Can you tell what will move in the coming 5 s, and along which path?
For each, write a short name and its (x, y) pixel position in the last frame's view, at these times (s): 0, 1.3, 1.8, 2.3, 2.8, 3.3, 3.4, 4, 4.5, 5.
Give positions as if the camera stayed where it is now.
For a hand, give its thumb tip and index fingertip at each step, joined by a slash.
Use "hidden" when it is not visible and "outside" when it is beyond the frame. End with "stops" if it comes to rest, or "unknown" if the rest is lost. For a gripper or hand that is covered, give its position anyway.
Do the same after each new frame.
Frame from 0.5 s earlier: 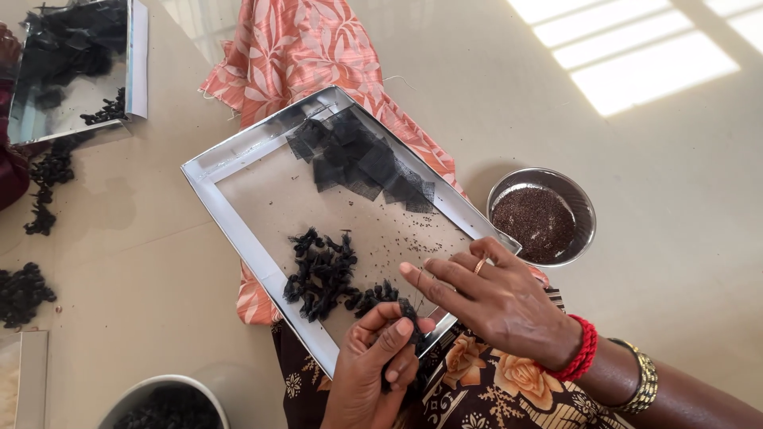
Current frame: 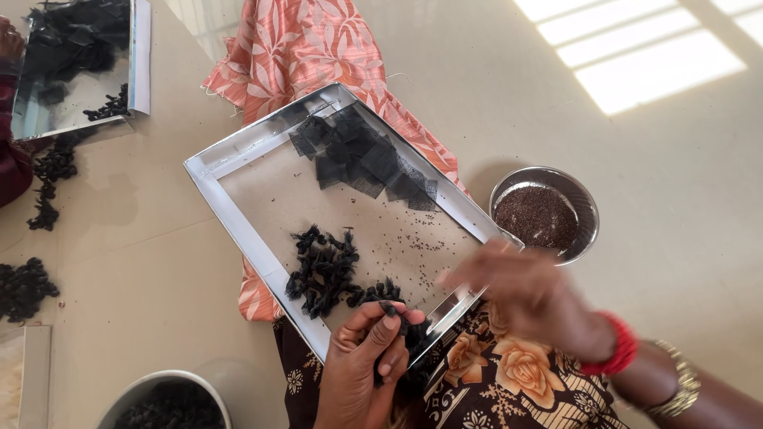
bunch of small black mesh pouches: (389, 327) (410, 326) (396, 323) (392, 308) (376, 334) (324, 366) (338, 381) (416, 388) (420, 391) (388, 368)
left hand: (389, 317)/(398, 309) (402, 328)/(403, 318) (385, 319)/(397, 305) (384, 316)/(391, 299) (372, 326)/(379, 324) (355, 351)/(349, 345) (370, 365)/(364, 358) (432, 381)/(430, 375) (439, 385)/(439, 382) (410, 367)/(417, 362)
right hand: (504, 302)/(497, 321) (419, 314)/(373, 272) (427, 333)/(381, 322) (431, 329)/(393, 319) (559, 246)/(549, 256) (645, 299)/(629, 302) (662, 288)/(655, 301) (400, 329)/(362, 315) (363, 293)/(360, 292) unknown

